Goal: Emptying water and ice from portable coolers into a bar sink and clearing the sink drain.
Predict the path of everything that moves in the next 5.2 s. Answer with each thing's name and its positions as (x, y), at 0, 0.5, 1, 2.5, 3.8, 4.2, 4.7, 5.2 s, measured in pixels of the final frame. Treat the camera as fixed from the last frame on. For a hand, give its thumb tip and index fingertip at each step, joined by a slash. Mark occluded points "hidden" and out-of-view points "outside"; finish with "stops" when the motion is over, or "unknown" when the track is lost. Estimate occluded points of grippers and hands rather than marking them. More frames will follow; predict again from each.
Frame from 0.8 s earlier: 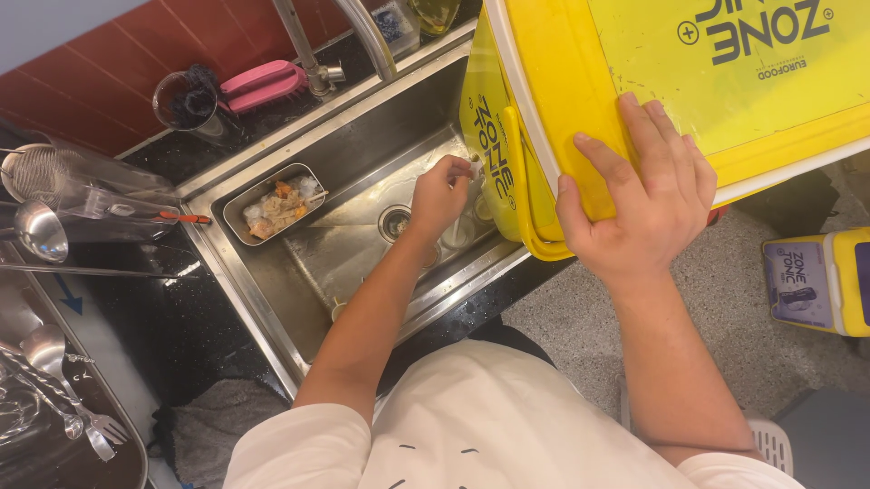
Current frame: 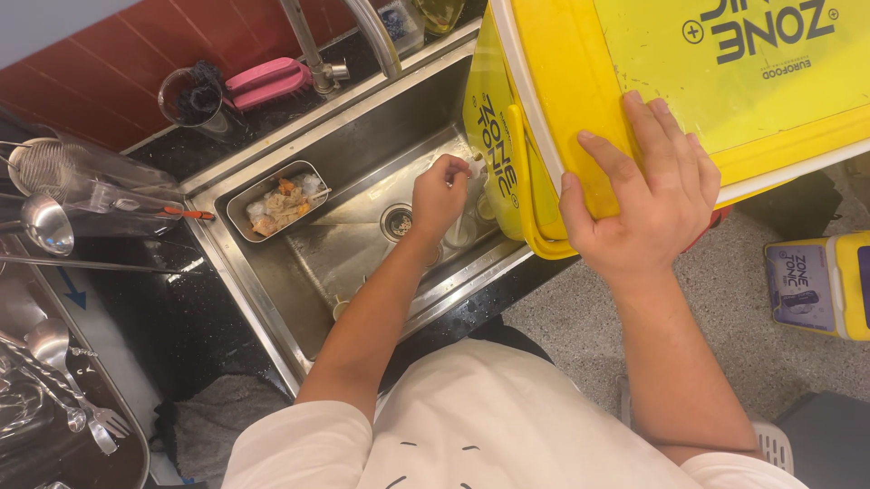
left hand: (460, 174)/(465, 168) (467, 178)/(475, 170) (462, 177)/(465, 171) (458, 165)/(459, 152) (427, 246)/(425, 234) (435, 257)/(434, 251) stops

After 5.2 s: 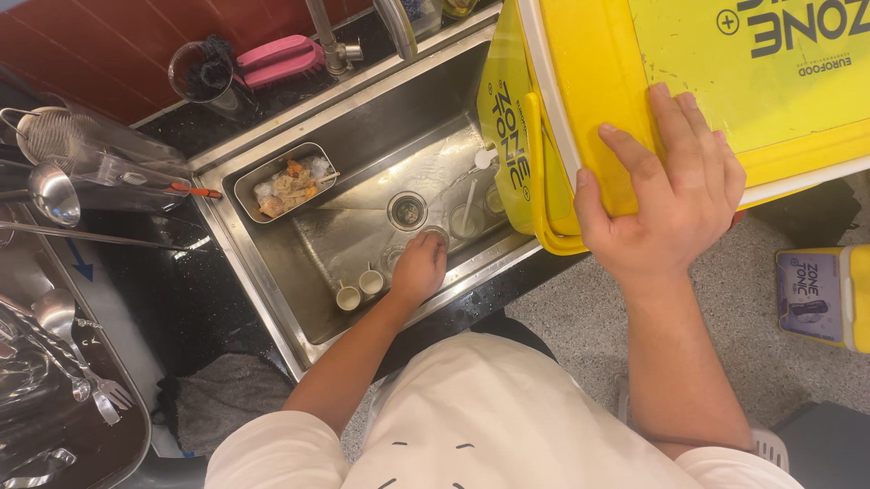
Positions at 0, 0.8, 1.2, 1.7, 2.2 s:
large yellow Zone Tonic cooler: (695, 82) (640, 65) (630, 94) (626, 113) (641, 110)
left hand: (443, 248)/(442, 244) (473, 201)/(442, 152) (506, 183)/(433, 129) (565, 272)/(471, 215) (482, 164)/(414, 93)
right hand: (593, 173)/(607, 141) outside/(858, 158) (825, 141)/outside (825, 83)/(856, 39) (866, 106)/(811, 55)

